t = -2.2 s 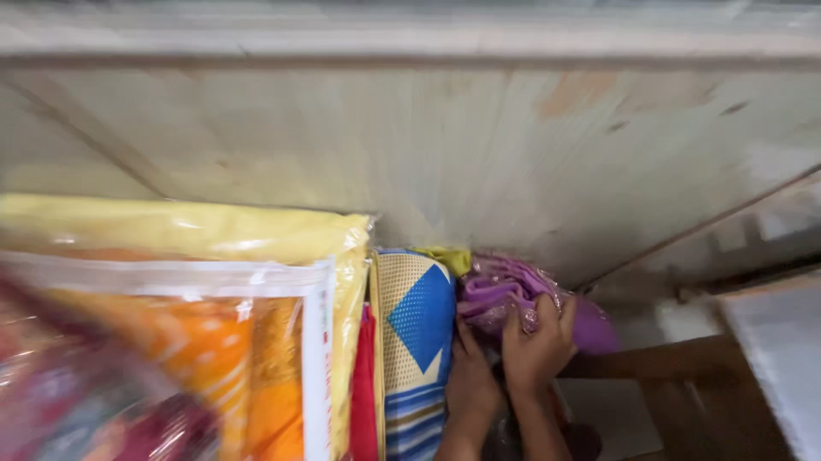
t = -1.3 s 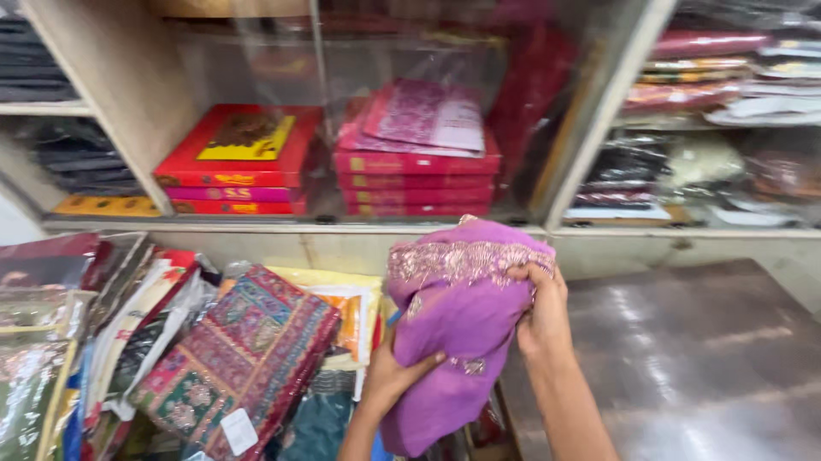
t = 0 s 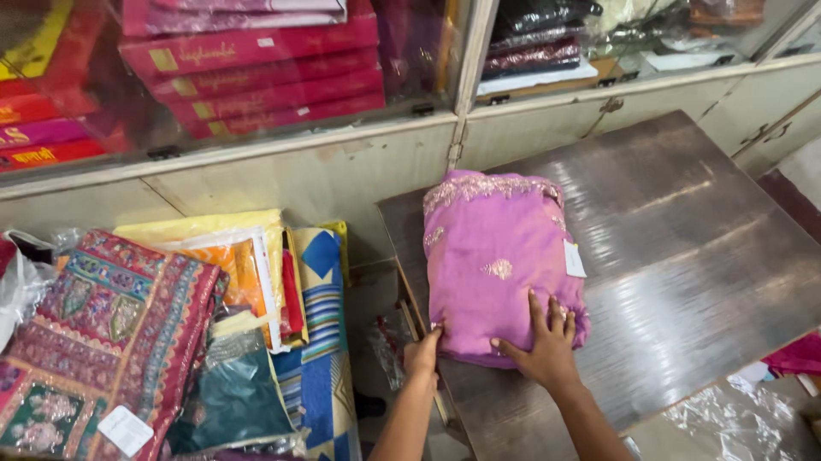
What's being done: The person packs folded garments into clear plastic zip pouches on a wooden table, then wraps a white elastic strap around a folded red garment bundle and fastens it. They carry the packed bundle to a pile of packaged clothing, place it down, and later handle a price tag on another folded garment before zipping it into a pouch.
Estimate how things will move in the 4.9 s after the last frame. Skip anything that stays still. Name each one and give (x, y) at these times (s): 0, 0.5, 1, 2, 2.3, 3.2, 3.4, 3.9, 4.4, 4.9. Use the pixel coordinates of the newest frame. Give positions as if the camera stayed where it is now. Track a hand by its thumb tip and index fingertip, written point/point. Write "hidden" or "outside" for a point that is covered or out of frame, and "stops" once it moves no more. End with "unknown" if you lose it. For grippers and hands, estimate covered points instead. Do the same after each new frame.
folded pink-lilac embroidered garment: (500, 266) (402, 262) (370, 235) stops
folded dark purple garment with wavy border: hidden hidden outside outside outside outside outside outside outside (114, 344)
dark wooden table: (616, 282) (559, 291) (535, 309) (526, 263) (308, 311) stops
left hand: (441, 316)/(432, 327) (347, 319)/(346, 325) (477, 424)/(457, 351) (463, 418)/(485, 343) (443, 382)/(432, 339) outside outside outside outside outside
right hand: (496, 344)/(535, 291) (397, 335)/(430, 278) (510, 353)/(556, 328) (540, 346)/(614, 363) (506, 307)/(565, 284) outside/(264, 441) outside/(279, 411) outside (144, 387)/(147, 372) (168, 326)/(193, 260)

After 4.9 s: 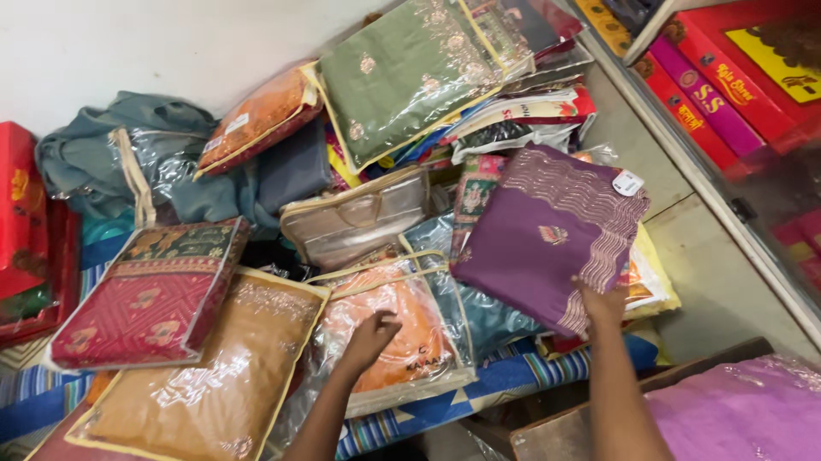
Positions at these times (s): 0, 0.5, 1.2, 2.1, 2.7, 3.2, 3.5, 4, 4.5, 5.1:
folded dark purple garment with wavy border: (552, 237) (544, 239) (486, 238) (399, 260) hidden hidden hidden hidden hidden hidden
clear zip pouch with cream trim: (391, 330) (389, 318) (367, 326) outside (653, 403) outside outside outside stops
left hand: (408, 319)/(398, 306) (401, 381)/(388, 360) (363, 355)/(345, 350) (135, 267)/(121, 260) (638, 352)/(647, 350) outside outside outside outside outside
right hand: (566, 266)/(625, 266) (541, 302)/(564, 298) (527, 259)/(531, 240) (430, 286)/(431, 290) (682, 415)/(733, 394) outside outside outside outside outside

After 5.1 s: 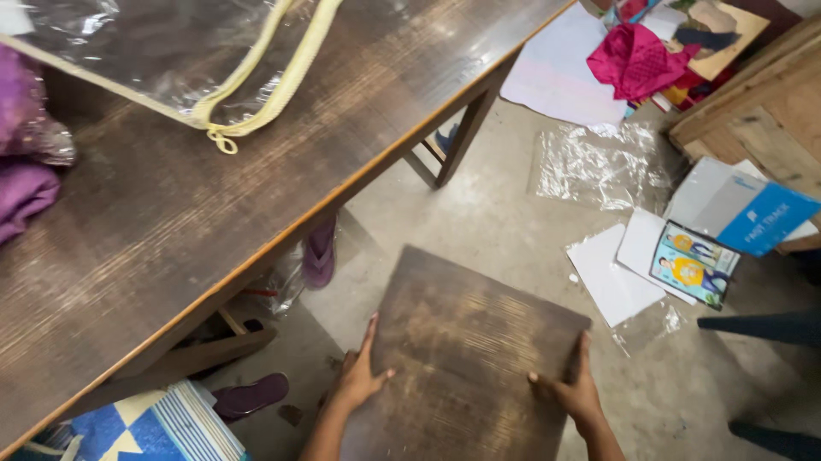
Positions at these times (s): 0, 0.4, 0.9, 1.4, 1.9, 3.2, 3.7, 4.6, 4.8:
square wooden stool: (468, 365) (392, 352) (363, 313) hidden hidden hidden hidden hidden hidden
left hand: (397, 371)/(373, 309) (359, 408)/(299, 392) (326, 320)/(309, 298) (106, 121)/(40, 57) (157, 134)/(97, 81) (109, 66)/(44, 56) (36, 39)/outside (28, 82)/outside (26, 78)/outside
right hand: (531, 376)/(591, 330) (445, 311)/(444, 237) (409, 185)/(421, 171) (182, 144)/(131, 48) (235, 179)/(195, 76) (130, 170)/(125, 80) (98, 56)/(93, 38) (107, 45)/(79, 5) (105, 43)/(77, 3)

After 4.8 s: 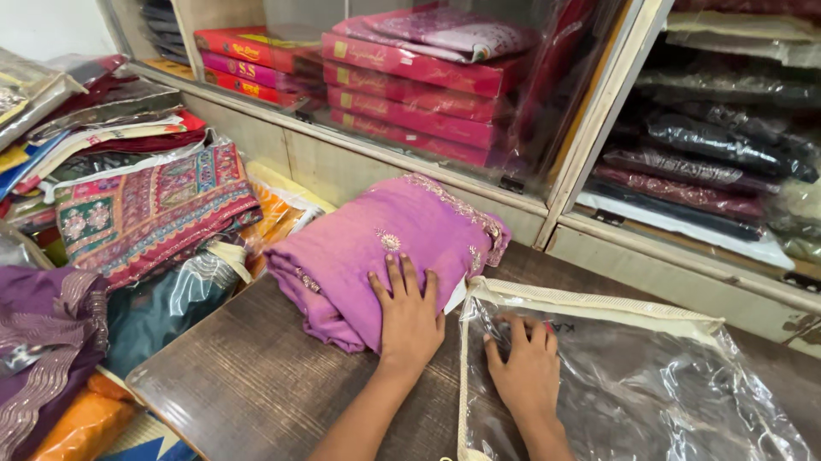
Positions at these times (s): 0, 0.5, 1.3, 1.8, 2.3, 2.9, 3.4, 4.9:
folded pink-lilac embroidered garment: (382, 256) (382, 256) (382, 256) (336, 212) (618, 258) (755, 448) outside hidden
folded dark purple garment with wavy border: (45, 352) (45, 352) (45, 352) (45, 352) hidden hidden hidden outside
clear zip pouch with cream trim: (616, 382) (616, 382) (616, 382) (616, 382) (616, 382) (513, 364) (395, 311) (341, 224)
left hand: (440, 312)/(425, 268) (450, 335)/(434, 286) (448, 316)/(443, 264) (363, 195)/(365, 162) (665, 286)/(732, 246) (600, 460)/(579, 388) (501, 357)/(501, 307) outside
right hand: (488, 340)/(504, 318) (490, 384)/(506, 354) (490, 359)/(504, 332) (428, 337)/(437, 323) (757, 247)/(725, 241) outside (646, 446)/(674, 389) (82, 403)/(77, 370)

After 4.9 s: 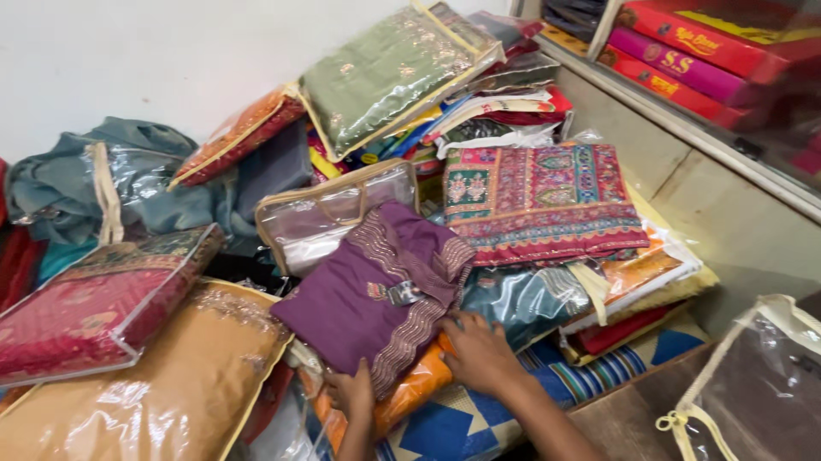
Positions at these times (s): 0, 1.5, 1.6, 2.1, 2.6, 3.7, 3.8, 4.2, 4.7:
folded dark purple garment with wavy border: (375, 292) outside outside (455, 277) (376, 311) (468, 270) stops
folded red multicolour patterned garment: (541, 202) (541, 202) (541, 202) (541, 202) (541, 202) (523, 191) (555, 178) outside outside
left hand: (365, 350)/(315, 366) outside outside (343, 266)/(342, 253) (353, 334)/(330, 330) (541, 243)/(509, 166) (537, 213)/(524, 135) (807, 205)/outside outside
right hand: (441, 357)/(439, 322) outside outside (550, 260)/(540, 252) (487, 267)/(495, 260) (647, 148)/(633, 155) (711, 143)/(696, 151) outside outside

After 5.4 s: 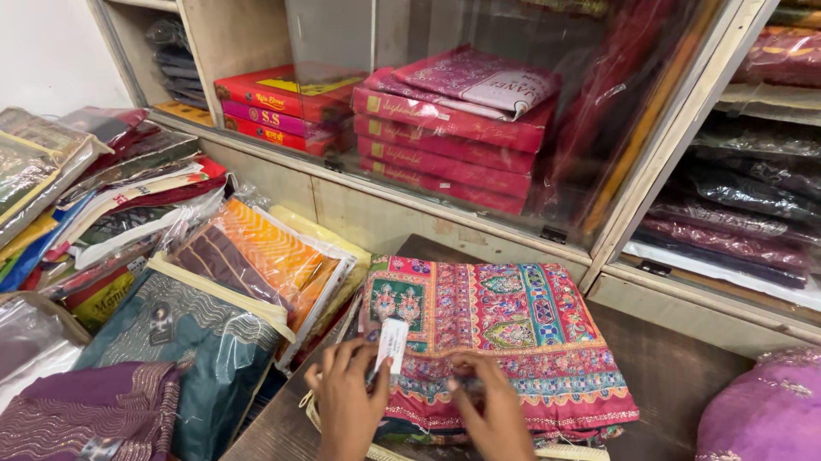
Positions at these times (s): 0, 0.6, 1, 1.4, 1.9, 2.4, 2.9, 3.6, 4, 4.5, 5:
left hand: (389, 364)/(377, 349) (415, 386)/(405, 372) (461, 334)/(452, 306) (450, 359)/(444, 327) (455, 340)/(453, 311) (455, 333)/(448, 330) (453, 333)/(451, 326) (455, 327)/(453, 323) (449, 335)/(452, 322) (448, 338)/(450, 325) (446, 340)/(449, 329)
right hand: (453, 385)/(457, 363) (472, 380)/(468, 364) (472, 350)/(478, 314) (514, 363)/(539, 325) (474, 342)/(480, 312) (480, 341)/(482, 333) (482, 342)/(484, 333) (470, 336)/(471, 325) (466, 337)/(468, 322) (465, 336)/(465, 327) (465, 336)/(463, 329)

